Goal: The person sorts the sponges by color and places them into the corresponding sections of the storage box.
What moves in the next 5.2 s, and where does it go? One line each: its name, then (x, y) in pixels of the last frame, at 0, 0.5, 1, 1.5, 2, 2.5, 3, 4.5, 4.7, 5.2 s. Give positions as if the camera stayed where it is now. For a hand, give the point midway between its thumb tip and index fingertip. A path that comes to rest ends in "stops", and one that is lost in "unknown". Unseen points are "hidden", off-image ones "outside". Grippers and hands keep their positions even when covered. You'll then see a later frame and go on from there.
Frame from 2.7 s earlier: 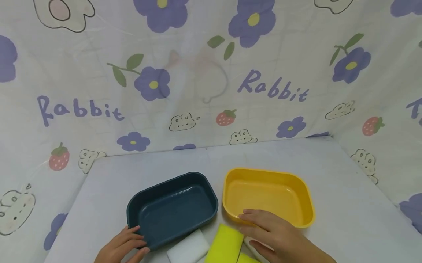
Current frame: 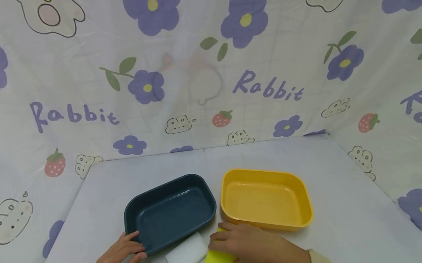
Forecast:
yellow sponge: (220, 254) (218, 259) (217, 259) (206, 252) (199, 235) (185, 213) (179, 211) (163, 226) (161, 228) (156, 233)
white sponge: (187, 250) (185, 250) (184, 250) (178, 248) stops
right hand: (218, 252) (213, 251) (213, 252) (203, 241) (200, 223) (188, 202) (183, 202) (168, 218) (166, 219) (163, 225)

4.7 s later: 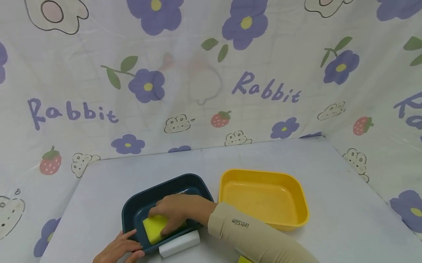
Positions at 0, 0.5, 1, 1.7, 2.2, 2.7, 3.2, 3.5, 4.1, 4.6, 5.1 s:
yellow sponge: (159, 227) (154, 232) (153, 233) (156, 231) stops
right hand: (164, 218) (161, 224) (159, 225) (164, 222) (182, 236) (203, 255) outside outside outside outside outside

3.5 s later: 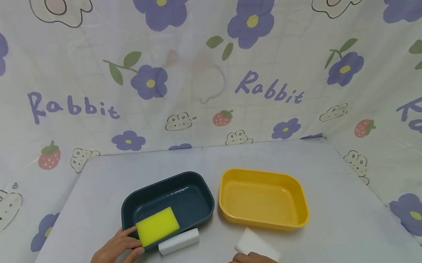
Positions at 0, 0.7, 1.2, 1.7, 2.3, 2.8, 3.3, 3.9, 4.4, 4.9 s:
yellow sponge: hidden hidden hidden hidden hidden (230, 261) (227, 255) (216, 239) (205, 221) (195, 208)

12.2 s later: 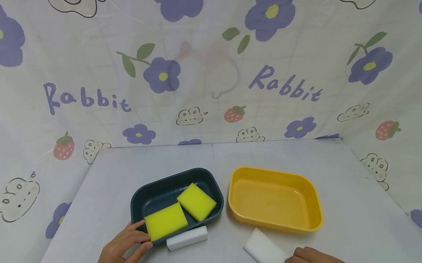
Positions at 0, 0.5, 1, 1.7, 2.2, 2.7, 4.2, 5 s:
yellow sponge: hidden (277, 249) (258, 222) (235, 201) (212, 197) (195, 194) (170, 194) (168, 193)

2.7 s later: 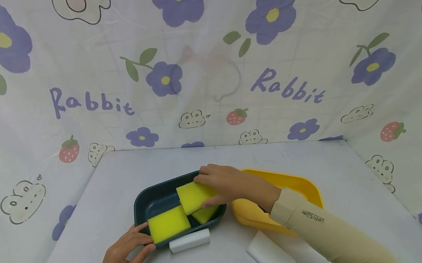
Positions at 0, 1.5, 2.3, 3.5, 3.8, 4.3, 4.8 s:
yellow sponge: (197, 196) (172, 196) stops
right hand: (203, 189) (181, 190) (179, 189) (183, 187) (189, 186) (209, 194) (239, 205)

